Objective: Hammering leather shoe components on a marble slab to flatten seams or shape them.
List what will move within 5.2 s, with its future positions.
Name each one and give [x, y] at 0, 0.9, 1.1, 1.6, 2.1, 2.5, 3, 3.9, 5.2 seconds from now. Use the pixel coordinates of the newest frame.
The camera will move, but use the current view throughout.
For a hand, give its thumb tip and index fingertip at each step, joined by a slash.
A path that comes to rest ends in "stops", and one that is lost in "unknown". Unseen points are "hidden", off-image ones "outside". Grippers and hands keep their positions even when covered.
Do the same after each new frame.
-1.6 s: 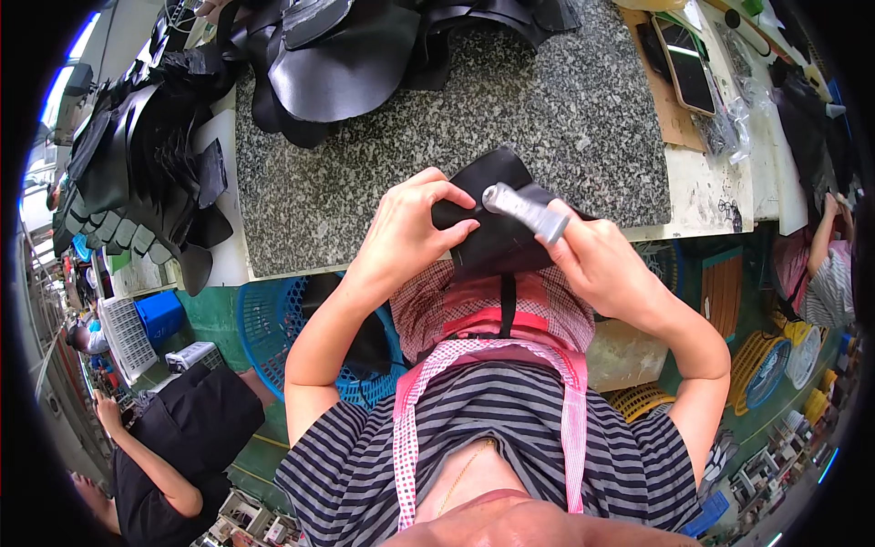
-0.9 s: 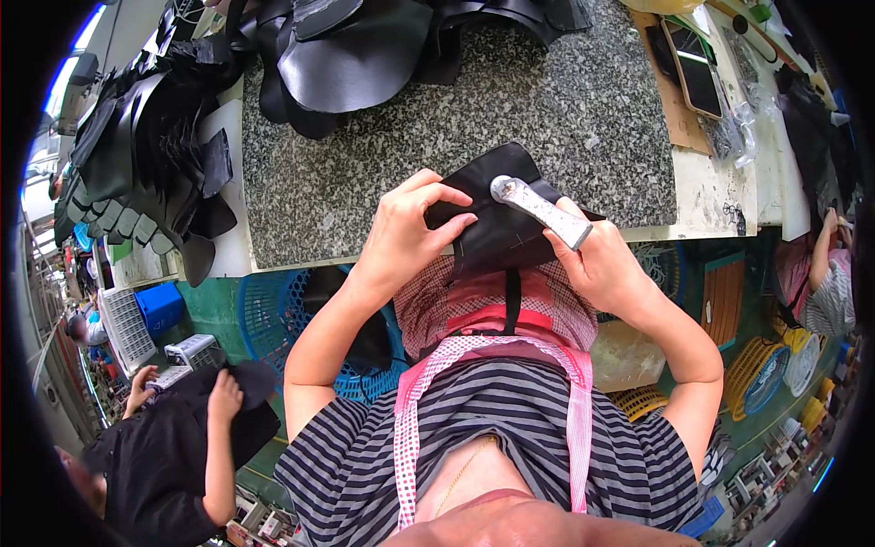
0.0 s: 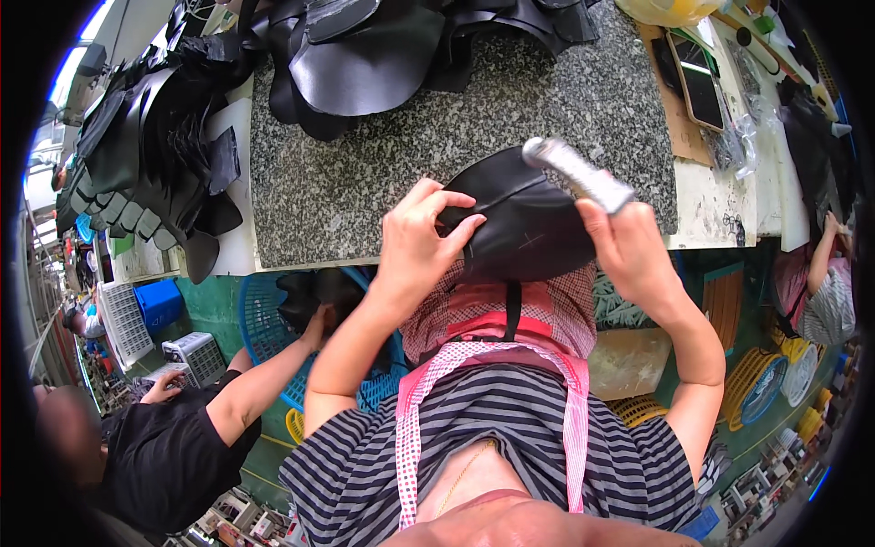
metal hammer with wooden handle: [585, 182] [545, 196] [548, 189] [567, 192] [543, 200] [566, 192] [556, 188] [537, 206] [535, 196]
black leather shoe piece: [520, 219] [532, 204] stops
left hand: [479, 219]/[468, 201] [476, 211]/[468, 192] [477, 212]/[468, 192] [478, 212]/[470, 194] [469, 214]/[459, 194] [468, 216]/[460, 193] [469, 214]/[463, 192] [464, 209]/[463, 181] [476, 220]/[470, 179]
right hand: [581, 202]/[585, 184] [549, 217]/[560, 208] [552, 212]/[561, 202] [554, 219]/[566, 208] [545, 223]/[551, 213] [552, 218]/[552, 196] [545, 216]/[555, 205] [541, 227]/[547, 216] [546, 218]/[555, 204]

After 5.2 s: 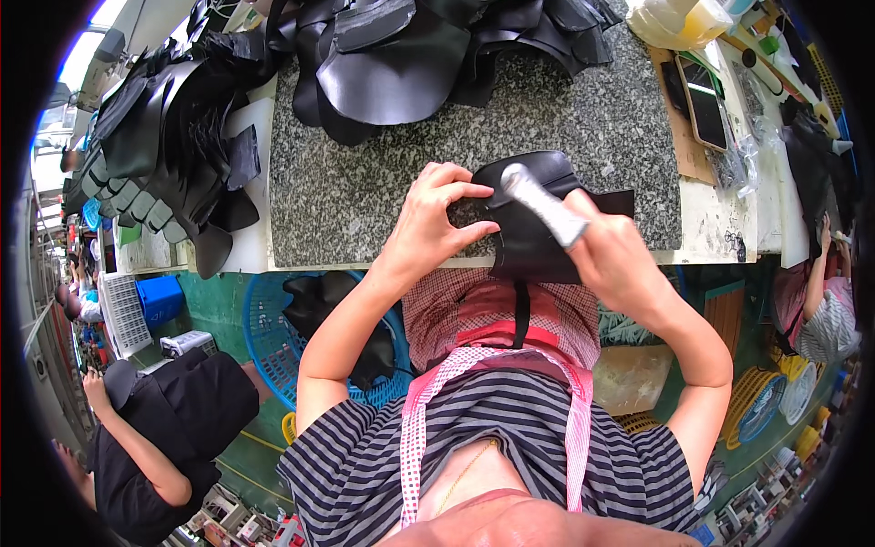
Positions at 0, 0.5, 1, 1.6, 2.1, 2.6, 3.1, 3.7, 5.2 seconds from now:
metal hammer with wooden handle: [550, 209] [541, 217] [528, 237] [531, 224] [628, 173] [613, 177] [534, 179] [582, 170] [591, 243]
black leather shoe piece: [541, 222] [554, 218] [557, 216] [556, 215] [548, 221] [517, 231] [464, 235] [370, 351] [370, 351]
black leather shoe piece: [390, 70] [390, 70] [390, 70] [390, 70] [390, 70] [390, 70] [390, 70] [390, 70] [531, 249]
left hand: [491, 231]/[487, 191] [498, 232]/[492, 186] [499, 232]/[491, 186] [498, 232]/[492, 184] [518, 232]/[498, 152] [506, 155]/[520, 164] [414, 214]/[441, 200] [276, 340]/[249, 341] [517, 226]/[526, 207]
right hand: [559, 231]/[568, 217] [552, 240]/[563, 225] [537, 255]/[550, 240] [550, 246]/[560, 231] [581, 221]/[617, 176] [573, 203]/[584, 189] [498, 204]/[509, 190] [557, 188]/[556, 182] [596, 264]/[598, 254]

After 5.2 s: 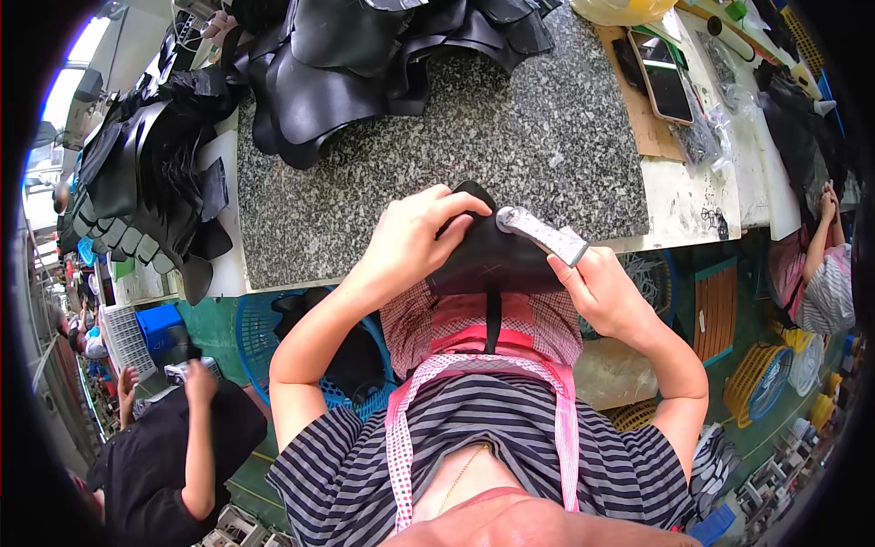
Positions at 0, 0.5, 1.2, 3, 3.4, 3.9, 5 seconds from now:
metal hammer with wooden handle: [547, 238] [548, 234] [525, 217] [535, 199] [561, 205] [537, 216] [536, 220]
black leather shoe piece: [489, 250] [481, 246] [478, 246] [511, 235] stops
left hand: [469, 229]/[477, 209] [475, 225]/[464, 209] [476, 228]/[460, 213] [474, 233]/[467, 219] [476, 235]/[464, 220] [471, 231]/[466, 215] [462, 237]/[467, 224]
right hand: [553, 260]/[556, 248] [553, 256]/[555, 248] [537, 236]/[544, 231] [542, 224]/[551, 216] [551, 228]/[563, 218] [540, 241]/[545, 227] [536, 243]/[541, 238]

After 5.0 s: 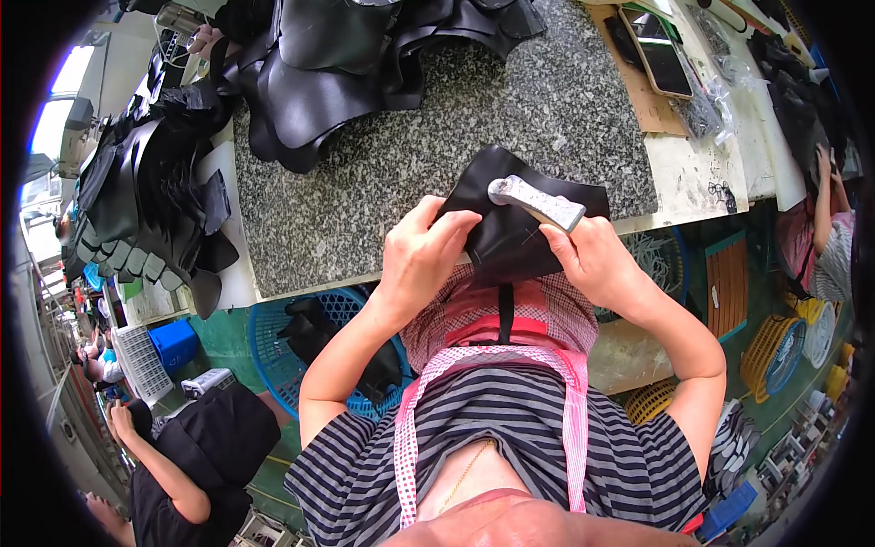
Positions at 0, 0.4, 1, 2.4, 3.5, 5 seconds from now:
metal hammer with wooden handle: [543, 205] [545, 205] [565, 195] [568, 181] [545, 207] [526, 202]
black leather shoe piece: [520, 219] [516, 218] [514, 219] [534, 208] [527, 208] [514, 200]
left hand: [469, 228]/[474, 214] [475, 229]/[464, 206] [476, 228]/[467, 203] [484, 222]/[476, 205] [468, 220]/[470, 208] [452, 219]/[443, 199]
right hand: [545, 228]/[550, 223] [544, 226]/[545, 217] [547, 222]/[559, 213] [569, 209]/[567, 203] [547, 229]/[552, 220] [539, 223]/[547, 216]

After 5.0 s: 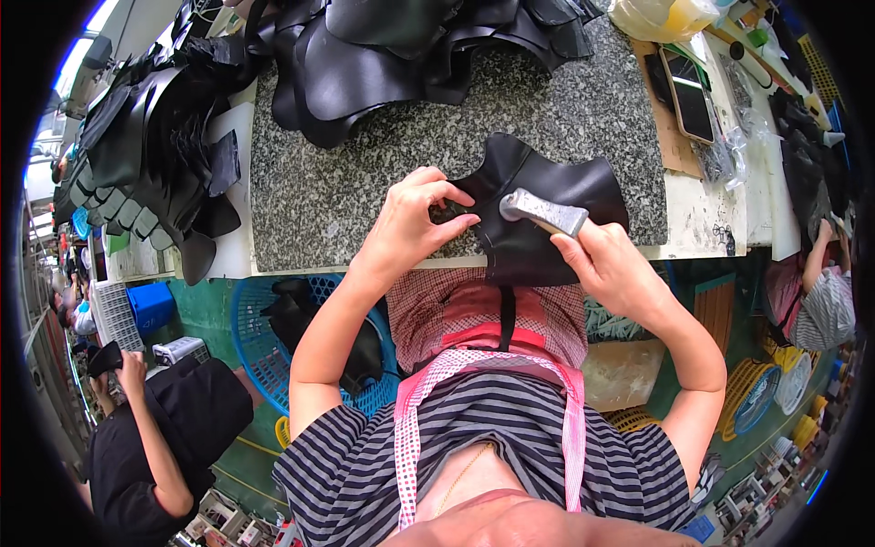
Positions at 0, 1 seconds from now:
metal hammer with wooden handle: [550, 216] [531, 213]
right hand: [560, 238]/[567, 232] [534, 238]/[543, 227]

